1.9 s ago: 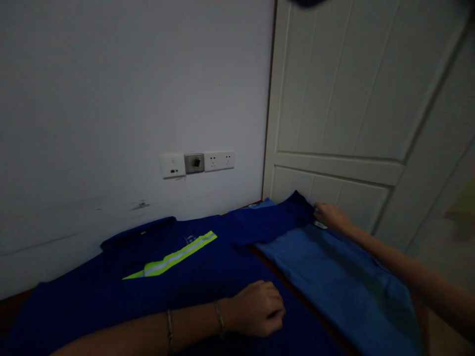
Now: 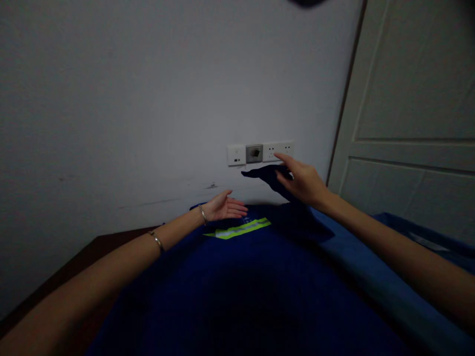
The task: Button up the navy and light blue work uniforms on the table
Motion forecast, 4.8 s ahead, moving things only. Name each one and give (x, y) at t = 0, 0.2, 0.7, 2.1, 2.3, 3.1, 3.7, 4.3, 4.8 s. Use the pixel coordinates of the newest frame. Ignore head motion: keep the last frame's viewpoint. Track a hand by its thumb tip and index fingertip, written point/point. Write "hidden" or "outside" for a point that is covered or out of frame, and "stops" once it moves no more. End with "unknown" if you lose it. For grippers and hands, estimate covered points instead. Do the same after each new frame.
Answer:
navy work uniform shirt: (241, 277) (233, 288) (231, 277) (235, 278) (236, 280) (235, 284) (236, 291) (237, 292) (237, 287)
left hand: (233, 192)/(244, 205) (208, 207)/(218, 229) (165, 311)/(165, 313) (169, 320)/(169, 323) (166, 317)/(161, 319) unknown
right hand: (277, 174)/(273, 155) (237, 219)/(221, 202) outside (263, 207)/(269, 208) (265, 205)/(271, 211) (269, 217)/(275, 216) (278, 228)/(281, 226) (279, 224)/(277, 221) (251, 231)/(247, 228)

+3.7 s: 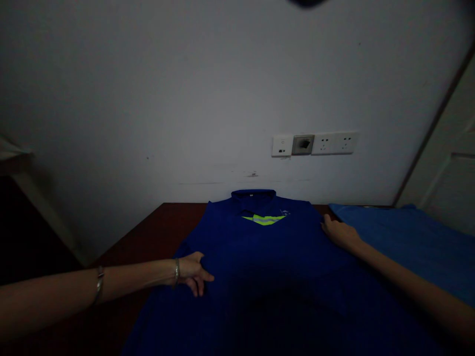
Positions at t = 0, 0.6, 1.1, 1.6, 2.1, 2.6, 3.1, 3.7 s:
left hand: (216, 283)/(214, 275) (214, 266)/(209, 268) (211, 260)/(201, 261) (208, 255)/(199, 258) (204, 257)/(195, 262) (202, 261)/(195, 264) unknown
right hand: (321, 225)/(326, 224) (324, 221)/(321, 217) (289, 222)/(285, 218) (286, 212)/(286, 214) (282, 213)/(283, 213) (280, 215)/(281, 215) (278, 213)/(279, 213) (300, 209)/(303, 208)

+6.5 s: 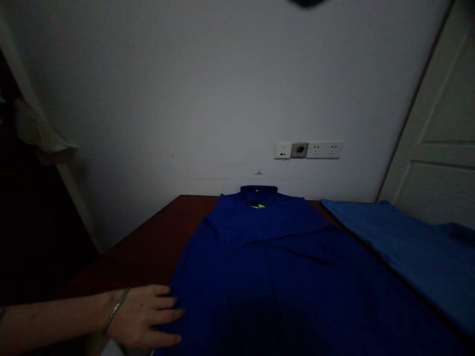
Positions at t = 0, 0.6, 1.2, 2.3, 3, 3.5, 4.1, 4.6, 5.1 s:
navy work uniform shirt: (271, 267) (282, 222) (269, 218) (265, 222) (264, 211) (264, 211) (268, 225) (265, 239) (263, 241)
left hand: (161, 342)/(181, 342) (203, 178)/(203, 184) (215, 187)/(216, 191) (220, 194)/(218, 197) (226, 226)/(224, 222) (214, 229)/(214, 230) (214, 246)/(211, 242) (244, 196)/(243, 191) (244, 196)/(243, 197)

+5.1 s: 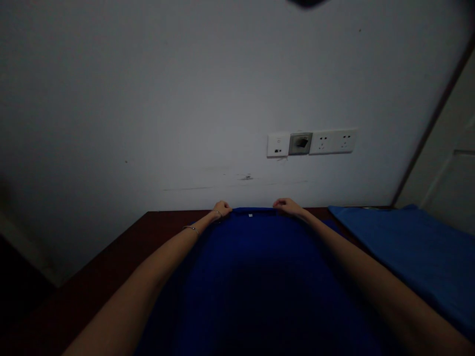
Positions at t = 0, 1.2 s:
left hand: (230, 210)/(229, 212) (201, 231)/(204, 225)
right hand: (275, 207)/(273, 208) (312, 227)/(308, 221)

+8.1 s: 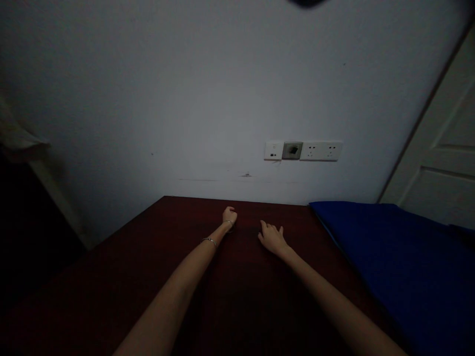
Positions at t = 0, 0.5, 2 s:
left hand: (234, 215)/(235, 210) (246, 231)/(248, 225) unknown
right hand: (261, 233)/(261, 221) (264, 236)/(263, 231) (266, 241)/(264, 236)

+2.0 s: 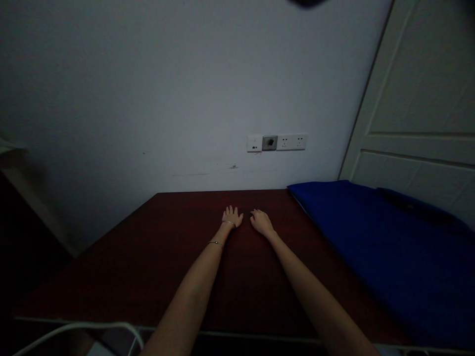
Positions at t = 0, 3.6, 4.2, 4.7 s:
navy work uniform shirt: (386, 245) (225, 158) (210, 192) (215, 214)
light blue work uniform shirt: hidden (221, 203) (208, 204) (210, 237)
right hand: (252, 216)/(251, 214) (247, 161)/(242, 162) (241, 192)/(231, 192) (245, 219)/(235, 222)

